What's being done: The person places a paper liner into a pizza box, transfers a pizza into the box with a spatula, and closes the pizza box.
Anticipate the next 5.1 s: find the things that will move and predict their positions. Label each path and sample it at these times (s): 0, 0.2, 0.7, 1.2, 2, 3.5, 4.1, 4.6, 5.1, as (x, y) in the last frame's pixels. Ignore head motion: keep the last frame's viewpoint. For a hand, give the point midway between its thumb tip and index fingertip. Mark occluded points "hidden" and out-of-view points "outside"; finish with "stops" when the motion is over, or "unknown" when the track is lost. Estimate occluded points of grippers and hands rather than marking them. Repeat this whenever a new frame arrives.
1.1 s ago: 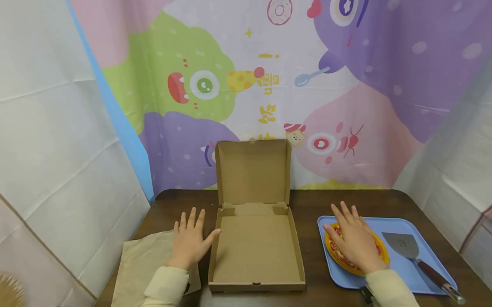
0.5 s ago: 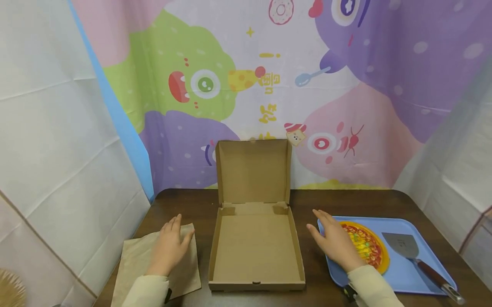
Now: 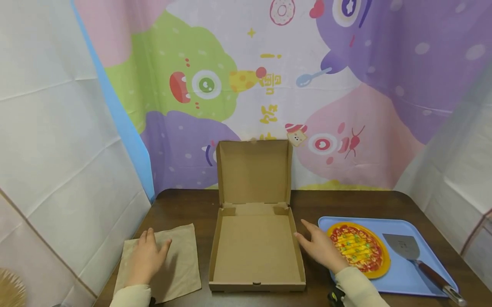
brown paper liner: (168, 266) (168, 266) (168, 266) (162, 265) (165, 264) (168, 252) (169, 238) (191, 226) (215, 222)
left hand: (163, 230) (154, 235) (141, 246) (138, 258) (131, 261) (130, 246) (130, 236) (151, 225) (174, 220)
right hand: (294, 222) (291, 226) (290, 232) (290, 236) stops

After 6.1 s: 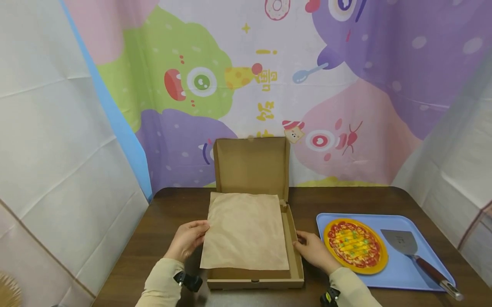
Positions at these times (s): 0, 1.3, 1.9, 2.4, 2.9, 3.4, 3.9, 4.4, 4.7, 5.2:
brown paper liner: (245, 231) (251, 239) (252, 242) stops
left hand: (209, 221) (218, 225) (218, 224) (218, 217) (221, 218) (224, 221) (221, 219) (210, 218) (206, 224) (208, 234)

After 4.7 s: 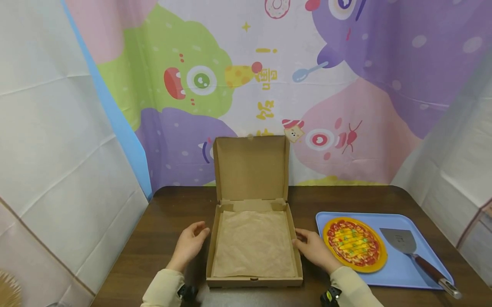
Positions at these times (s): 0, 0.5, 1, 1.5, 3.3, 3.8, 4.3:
left hand: (206, 222) (208, 233) (210, 234) (210, 235) (210, 235) (209, 230) (231, 216)
right hand: (289, 231) (292, 230) (324, 211) (369, 211) (419, 267) (417, 268) (418, 264)

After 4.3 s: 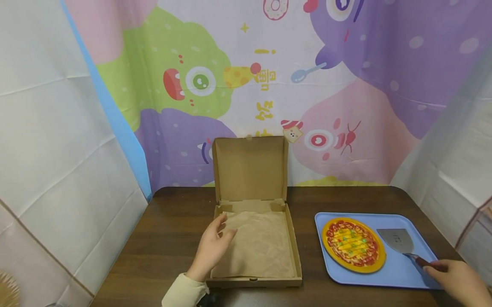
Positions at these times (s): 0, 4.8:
left hand: (230, 217) (320, 256)

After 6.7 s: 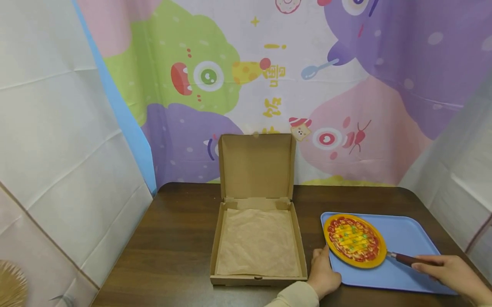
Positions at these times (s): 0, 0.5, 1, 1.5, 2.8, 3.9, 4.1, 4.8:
toy pizza: (355, 240) (355, 243) (355, 241) (355, 240) (362, 223) (337, 201) (329, 199) (290, 202)
metal spatula with wooden handle: (394, 256) (395, 259) (393, 259) (392, 259) (401, 244) (375, 220) (366, 216) (327, 214)
left hand: (326, 255) (326, 255) (326, 255) (326, 256) (331, 257) (265, 207) (243, 205) (213, 219)
right hand: (400, 256) (401, 260) (397, 258) (399, 259) (409, 247) (383, 221) (374, 217) (334, 213)

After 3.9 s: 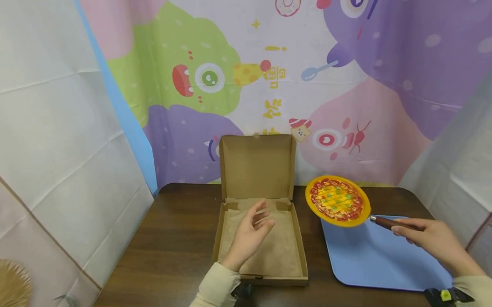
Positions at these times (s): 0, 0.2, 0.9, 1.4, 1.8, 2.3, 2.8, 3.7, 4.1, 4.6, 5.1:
toy pizza: (337, 200) (329, 198) (291, 202) (272, 214) (266, 222) (260, 236) (257, 245) stops
metal spatula with wooden handle: (375, 219) (366, 216) (327, 213) (307, 221) (300, 228) (294, 238) (292, 246) (291, 245) (291, 245) (291, 240) (292, 236)
left hand: (266, 207) (245, 205) (214, 220) (215, 230) stops
right hand: (383, 220) (374, 217) (334, 213) (315, 219) (307, 225) (301, 235) (298, 243) (297, 242) (298, 242) (299, 238) (302, 236)

